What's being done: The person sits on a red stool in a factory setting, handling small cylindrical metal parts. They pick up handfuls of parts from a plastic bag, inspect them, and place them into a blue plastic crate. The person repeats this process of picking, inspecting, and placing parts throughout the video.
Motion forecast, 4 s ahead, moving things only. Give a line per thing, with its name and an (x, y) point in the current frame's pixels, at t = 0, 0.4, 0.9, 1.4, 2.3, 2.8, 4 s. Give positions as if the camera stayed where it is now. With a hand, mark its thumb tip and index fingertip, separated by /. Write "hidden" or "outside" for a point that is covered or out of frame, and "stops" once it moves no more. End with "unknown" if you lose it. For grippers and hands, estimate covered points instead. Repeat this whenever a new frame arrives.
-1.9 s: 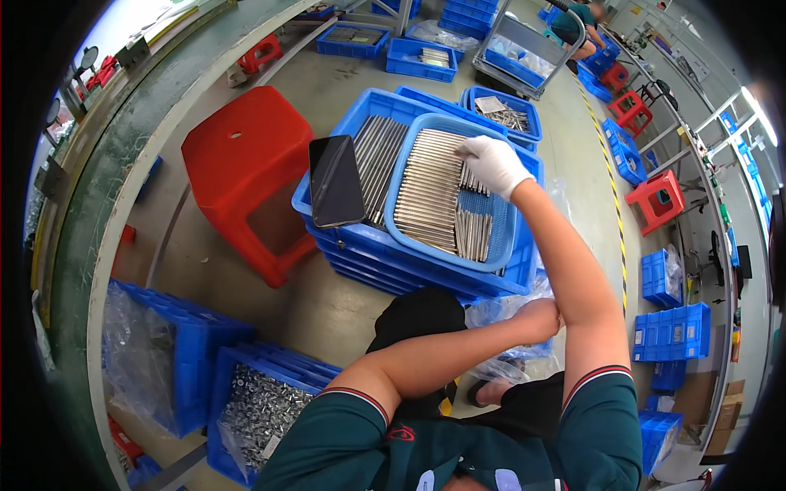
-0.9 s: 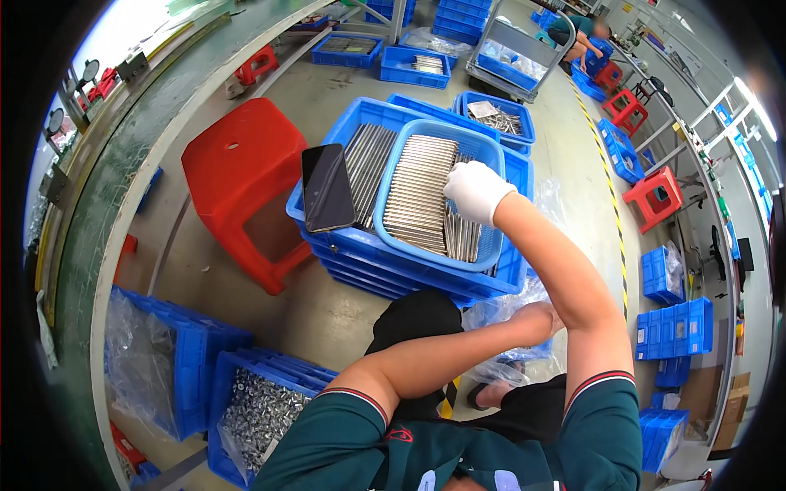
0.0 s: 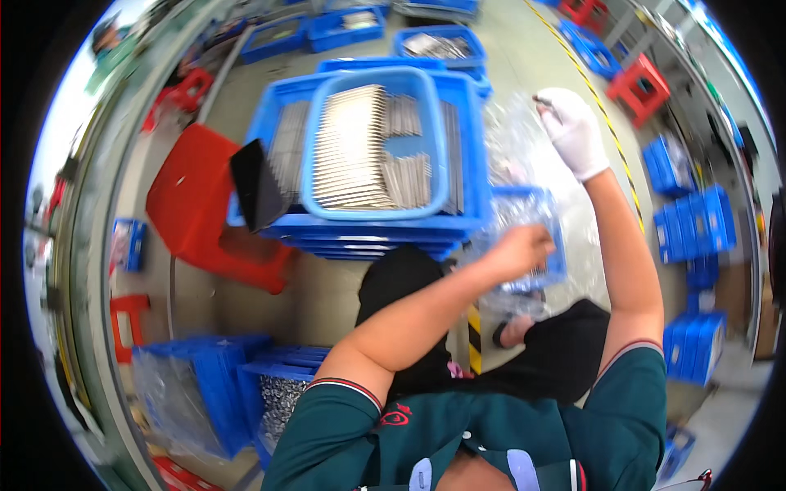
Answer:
left hand: (552, 248)/(547, 250) (552, 231)/(550, 233) (546, 220)/(548, 225) (551, 224)/(549, 230) (552, 219)/(547, 228) (553, 223)/(549, 234) (556, 229)/(554, 238)
right hand: (542, 114)/(537, 105) (566, 225)/(568, 220) (511, 264)/(508, 263) (520, 264)/(519, 266) (514, 279)/(513, 279) (513, 278)/(512, 278) (502, 269)/(501, 269)

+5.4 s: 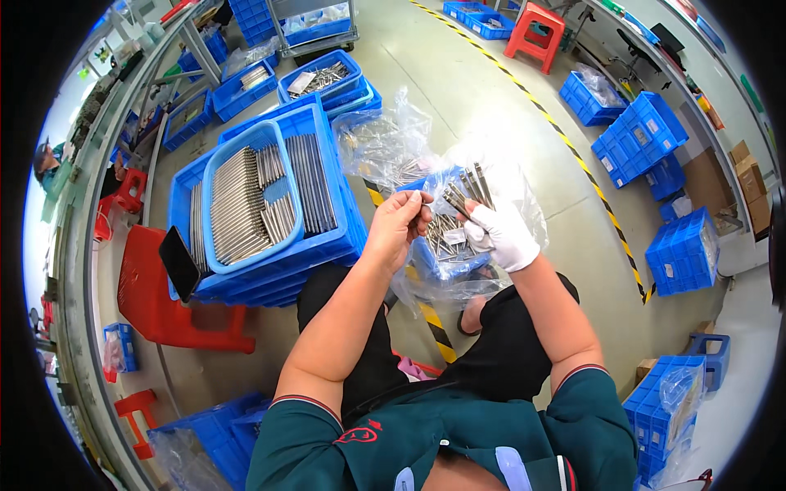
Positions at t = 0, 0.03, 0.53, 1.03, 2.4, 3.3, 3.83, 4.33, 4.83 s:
bunch of thin metal rods: (472, 196) (469, 196) (449, 207) (446, 207) (446, 203) (442, 213) (440, 211) (440, 217) (443, 218)
small metal gauge pin: hidden hidden (418, 201) (422, 201) (425, 203) (421, 205) (409, 201) (418, 204) (421, 217)
left hand: (417, 193)/(428, 199) (418, 195)/(429, 200) (414, 196)/(424, 208) (419, 200)/(425, 212) (423, 203)/(427, 210) (419, 204)/(418, 212) (408, 195)/(409, 199) (415, 200)/(419, 209) (420, 209)/(423, 212)
right hand: (468, 203)/(463, 210) (466, 206)/(462, 214) (450, 213)/(456, 217) (449, 212)/(457, 217) (448, 208)/(451, 212) (446, 223)/(457, 221) (444, 218)/(450, 221) (442, 226)/(440, 237) (443, 227)/(441, 241)

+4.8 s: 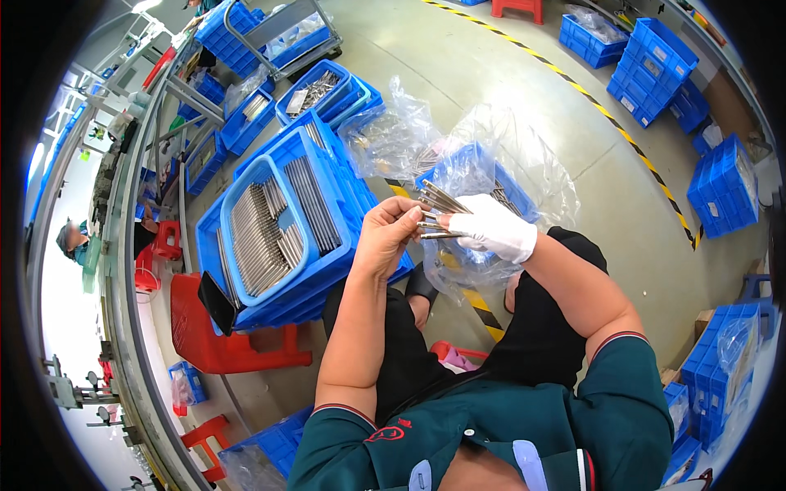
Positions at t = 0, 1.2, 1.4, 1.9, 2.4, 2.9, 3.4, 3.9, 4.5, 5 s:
bunch of thin metal rods: (442, 210) (441, 213) (438, 225) (438, 230) (439, 228) (439, 228) (439, 224) (438, 232) (441, 239) (431, 235)
small metal gauge pin: (421, 214) (401, 197) (414, 201) (418, 211) (414, 206) (415, 206) (421, 208) (413, 203) (419, 214) hidden
left hand: (417, 206)/(423, 207) (399, 197)/(402, 199) (410, 203)/(414, 204) (416, 213)/(416, 213) (409, 204)/(418, 209) (412, 204)/(421, 209) (418, 208)/(421, 207) (411, 203)/(417, 203) (418, 215)/(424, 210) (410, 190)/(422, 196)
right hand: (443, 220)/(446, 234) (438, 220)/(451, 231) (434, 229)/(449, 242) (434, 234)/(450, 246) (436, 232)/(448, 245) (435, 233)/(444, 245) (434, 227)/(450, 242) (434, 237)/(455, 249) (435, 245)/(458, 258) (432, 249)/(447, 259)

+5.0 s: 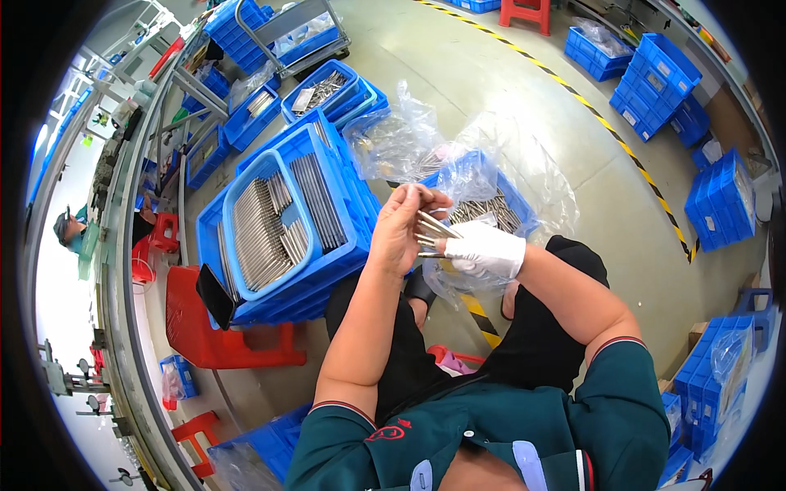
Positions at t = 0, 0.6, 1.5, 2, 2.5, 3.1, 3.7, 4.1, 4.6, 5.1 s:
bunch of thin metal rods: (437, 236) (463, 235) (446, 204) (449, 241) (436, 210) (449, 199) (453, 195) (456, 193) (452, 195) (446, 202)
left hand: (419, 191)/(430, 197) (420, 187)/(435, 193) (420, 173)/(421, 183) (438, 184)/(429, 186) (396, 175)/(405, 189) (410, 186)/(421, 196) (420, 199)/(430, 199) (420, 199)/(434, 196) (419, 198)/(425, 203) (423, 200)/(426, 208)
right hand: (437, 249)/(452, 261) (445, 209)/(448, 217) (451, 177)/(441, 191) (438, 224)/(434, 243) (442, 217)/(441, 232) (453, 203)/(457, 215) (458, 201)/(466, 201) (458, 197)/(465, 200) (457, 200)/(465, 203) (450, 207)/(458, 211)

